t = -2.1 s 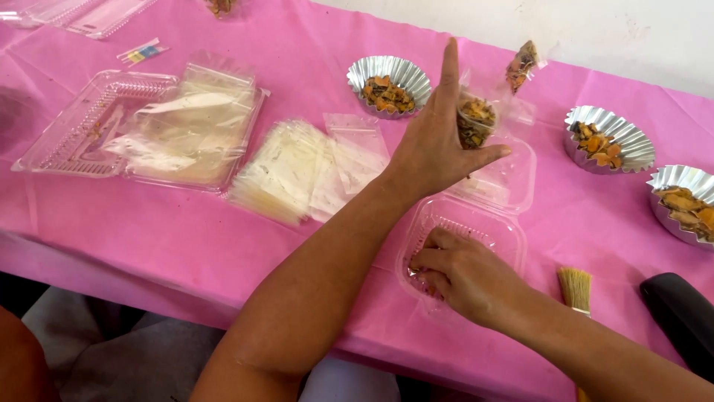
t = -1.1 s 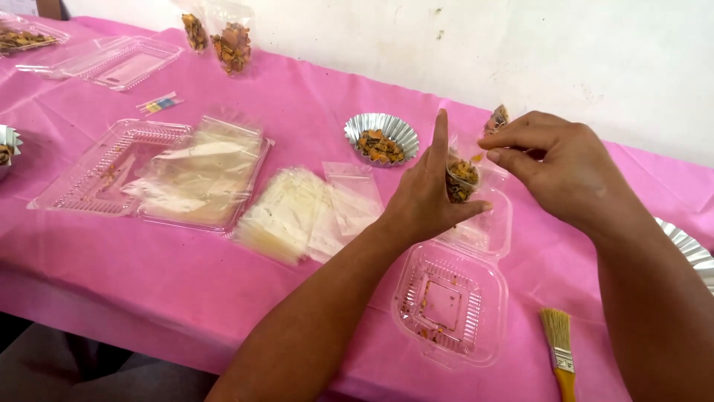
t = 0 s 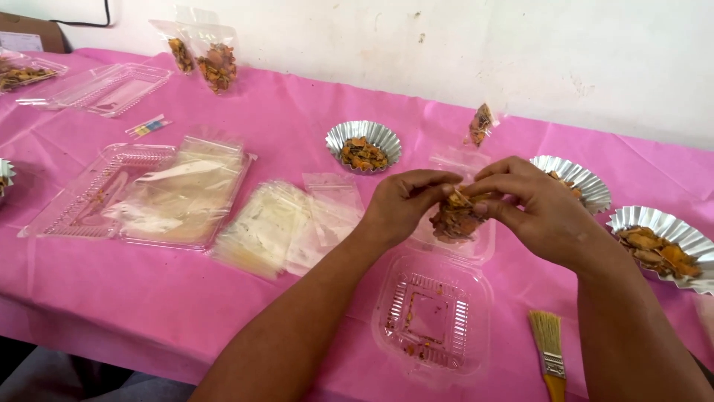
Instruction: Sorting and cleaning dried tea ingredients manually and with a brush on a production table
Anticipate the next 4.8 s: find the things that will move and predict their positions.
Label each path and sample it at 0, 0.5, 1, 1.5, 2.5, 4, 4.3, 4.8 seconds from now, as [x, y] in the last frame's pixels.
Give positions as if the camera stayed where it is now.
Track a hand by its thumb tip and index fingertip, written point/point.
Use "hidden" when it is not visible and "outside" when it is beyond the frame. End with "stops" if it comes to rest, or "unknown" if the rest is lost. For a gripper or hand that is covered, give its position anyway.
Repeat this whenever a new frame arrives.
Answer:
small clear zip bag of dried tea pieces: [457, 214] [445, 220] [487, 181] [503, 183] [499, 168] [466, 206] [463, 212] [470, 229]
left hand: [450, 188]/[460, 178] [451, 191]/[463, 187] [448, 190]/[453, 167] [442, 182]/[455, 180] [455, 205]/[446, 166] [482, 236]/[479, 166] [485, 244]/[481, 177] [490, 257]/[488, 193]
right hand: [480, 203]/[461, 193] [448, 230]/[442, 221] [524, 169]/[512, 169] [555, 161]/[537, 161] [548, 149]/[537, 151] [493, 217]/[470, 187] [495, 222]/[475, 211] [492, 229]/[475, 240]

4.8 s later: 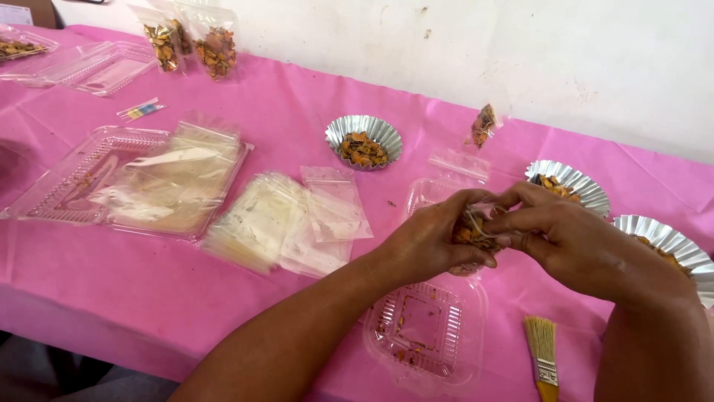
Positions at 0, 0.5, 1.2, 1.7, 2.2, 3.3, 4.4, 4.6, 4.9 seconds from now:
small clear zip bag of dried tea pieces: [473, 233] [470, 237] [457, 239] [458, 227] [475, 228] [472, 236] [469, 227] [473, 232] [466, 233]
left hand: [493, 264]/[494, 197] [486, 228]/[493, 196] [469, 198]/[484, 201] [464, 189]/[481, 182] [465, 193]/[472, 184] [467, 191]/[466, 189] stops
right hand: [495, 235]/[477, 245] [504, 230]/[495, 222] [490, 236]/[467, 239] [507, 217]/[491, 215] [508, 208]/[517, 204] [489, 195]/[484, 191] [498, 204]/[496, 193] [502, 196]/[500, 198] [493, 202]/[489, 198]

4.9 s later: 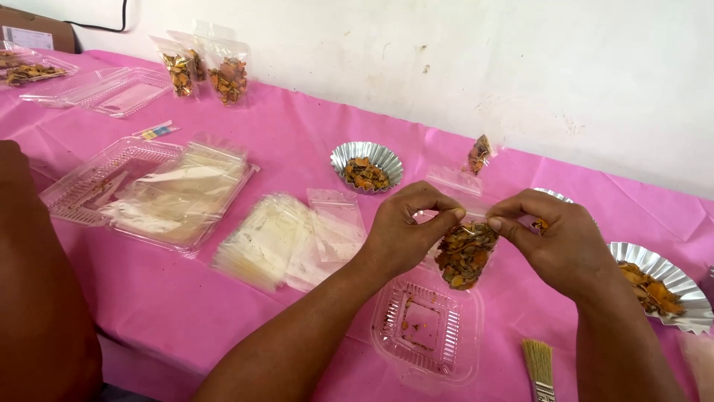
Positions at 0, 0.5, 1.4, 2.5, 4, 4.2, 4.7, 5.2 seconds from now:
small clear zip bag of dried tea pieces: [465, 251] [462, 244] [470, 234] [504, 201] [476, 173] [484, 174] [506, 191] [508, 190]
left hand: [460, 212]/[462, 212] [460, 214]/[462, 212] [447, 201]/[451, 195] [457, 229]/[466, 202] [442, 210]/[430, 163] [445, 210]/[430, 160] [449, 204]/[422, 149] [456, 211]/[461, 208]
right hand: [490, 222]/[486, 218] [479, 217]/[478, 216] [505, 204]/[502, 205] [547, 178]/[549, 183] [497, 219]/[505, 174] [495, 219]/[499, 177] [563, 175]/[547, 161] [555, 186]/[536, 166]

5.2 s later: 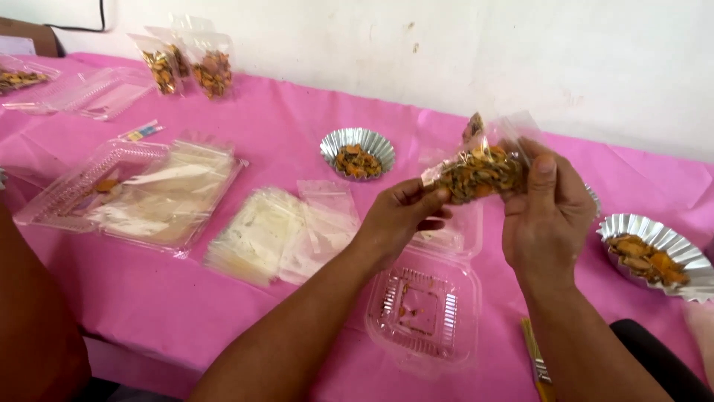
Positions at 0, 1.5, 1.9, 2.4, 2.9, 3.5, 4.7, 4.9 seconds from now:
small clear zip bag of dried tea pieces: [482, 172] [538, 89] [504, 139] stops
small clear plastic clamshell container: [428, 277] [428, 277] [428, 277] [428, 277] [428, 277] [469, 272] [476, 264] [476, 264]
fluted metal cup of dried tea pieces: [357, 155] [357, 155] [357, 155] [357, 155] [357, 155] [357, 155] [375, 287] [370, 278]
left hand: [445, 195]/[451, 192] [402, 165]/[405, 141] [388, 159]/[390, 135] [371, 162]/[375, 133] [358, 168]/[362, 119] [311, 145]/[304, 95] [297, 122]/[278, 86] [310, 122]/[310, 96]
right hand: [543, 164]/[524, 143] [575, 65]/[571, 89] [534, 129]/[527, 132] [522, 96]/[550, 93] [464, 228]/[463, 211] [467, 299]/[462, 275] [413, 332]/[388, 320] [405, 350]/[398, 304]

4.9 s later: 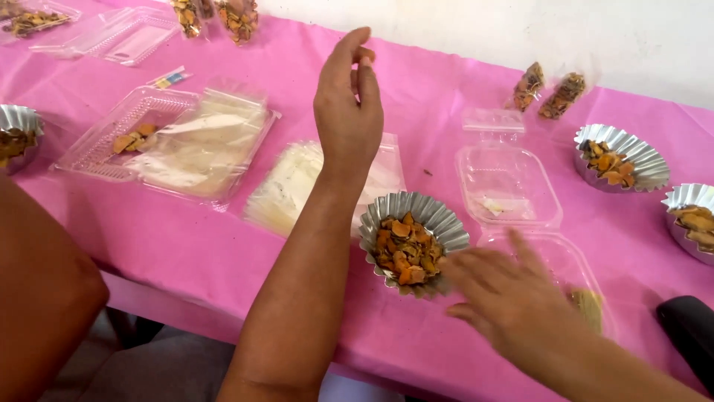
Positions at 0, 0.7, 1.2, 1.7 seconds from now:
left hand: [364, 64]/[366, 32] [441, 147]/[439, 148] [413, 250]/[419, 233] [403, 222]/[403, 224]
right hand: [451, 311]/[447, 265] [502, 319]/[502, 324] [599, 361]/[595, 331] outside/[576, 367]

